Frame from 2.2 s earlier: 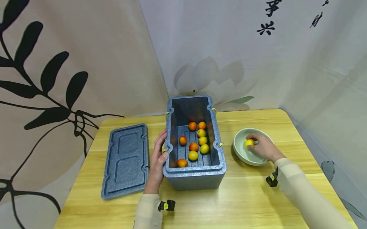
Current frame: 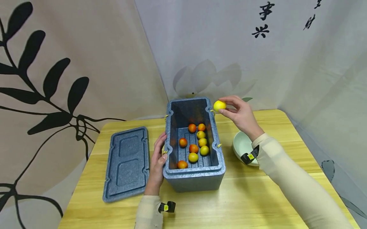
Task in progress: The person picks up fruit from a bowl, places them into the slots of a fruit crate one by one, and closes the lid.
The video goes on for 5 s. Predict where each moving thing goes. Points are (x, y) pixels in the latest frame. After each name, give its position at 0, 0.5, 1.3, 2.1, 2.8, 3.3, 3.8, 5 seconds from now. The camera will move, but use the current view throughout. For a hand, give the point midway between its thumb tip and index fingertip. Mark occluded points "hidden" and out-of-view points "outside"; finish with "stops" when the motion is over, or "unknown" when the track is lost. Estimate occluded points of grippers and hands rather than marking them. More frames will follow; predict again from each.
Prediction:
small yellow lemon: (220, 106) (210, 103) (196, 104) (190, 138) stops
left hand: (164, 144) (164, 144) (163, 145) (163, 145) (163, 145) (158, 146) (131, 178) (98, 175)
right hand: (216, 105) (207, 102) (192, 103) (191, 108) (197, 110) (218, 117) (231, 182) (146, 167)

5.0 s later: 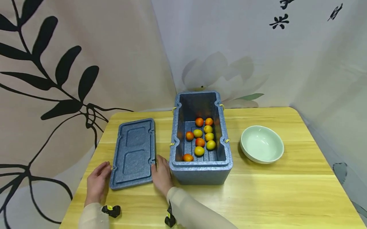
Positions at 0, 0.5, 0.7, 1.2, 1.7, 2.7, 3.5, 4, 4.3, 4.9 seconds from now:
blue-gray foam crate lid: (135, 151) (134, 152) (134, 153) (124, 155) (100, 149) (174, 103) (207, 102) (204, 108) (203, 105) (208, 75)
left hand: (106, 164) (110, 166) (111, 167) (100, 171) (69, 168) (140, 120) (173, 110) (170, 114) (169, 113) (163, 94)
right hand: (152, 159) (153, 156) (152, 157) (144, 159) (126, 152) (203, 106) (233, 106) (231, 106) (230, 104) (239, 88)

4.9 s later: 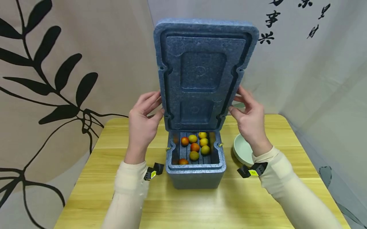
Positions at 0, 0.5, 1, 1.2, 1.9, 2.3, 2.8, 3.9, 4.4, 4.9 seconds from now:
blue-gray foam crate lid: (201, 84) (203, 87) (200, 108) (197, 112) (196, 121) (195, 123) (194, 126) stops
left hand: (160, 100) (160, 103) (153, 107) (154, 108) (166, 123) (166, 125) (166, 128) (164, 131) stops
right hand: (229, 95) (233, 95) (230, 99) (228, 101) (217, 114) (214, 115) (213, 118) stops

